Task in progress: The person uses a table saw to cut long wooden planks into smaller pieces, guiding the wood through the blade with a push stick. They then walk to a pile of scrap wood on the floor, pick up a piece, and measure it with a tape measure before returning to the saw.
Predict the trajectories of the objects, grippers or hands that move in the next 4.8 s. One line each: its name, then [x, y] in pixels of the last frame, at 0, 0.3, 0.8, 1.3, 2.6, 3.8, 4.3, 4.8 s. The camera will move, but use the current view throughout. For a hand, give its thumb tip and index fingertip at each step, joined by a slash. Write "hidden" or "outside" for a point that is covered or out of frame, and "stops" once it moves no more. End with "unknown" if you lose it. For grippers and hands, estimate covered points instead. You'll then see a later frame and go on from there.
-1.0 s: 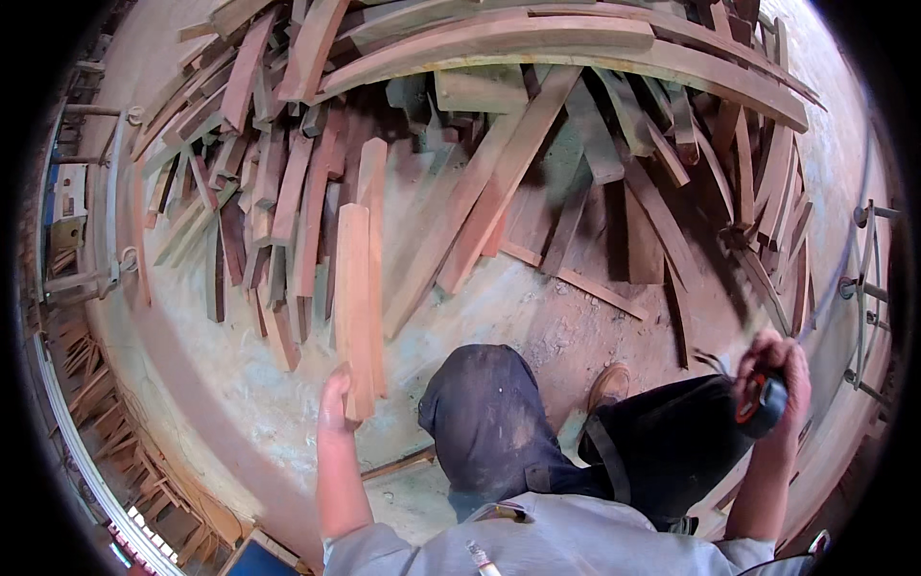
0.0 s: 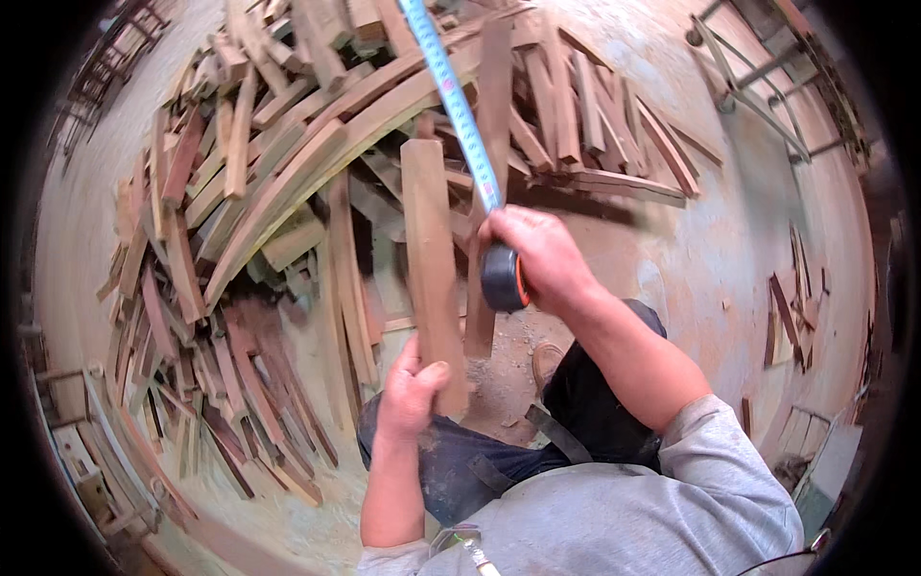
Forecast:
black and orange tape measure: [504, 278] [512, 264] [618, 281] [547, 281] [413, 355] [421, 344] [435, 305] [440, 287]
short pale wood piece: [432, 274] [498, 261] [776, 310] hidden hidden hidden hidden hidden
long brown wood piece: [491, 180] [554, 103] [659, 136] [510, 170] [263, 331] [257, 365] [229, 336] [232, 339]
left hand: [445, 368]/[443, 329] [474, 334]/[471, 310] [658, 283]/[654, 255] [503, 223]/[508, 210] [281, 345]/[278, 339] [266, 360]/[267, 363] [273, 378]/[256, 381] [272, 390]/[253, 389]
right hand: [491, 220]/[479, 243] [519, 205]/[517, 208] [622, 205]/[602, 228] [523, 226]/[517, 249] [371, 333]/[376, 345] [383, 329]/[395, 340] [399, 292]/[406, 291] [410, 274]/[416, 271]

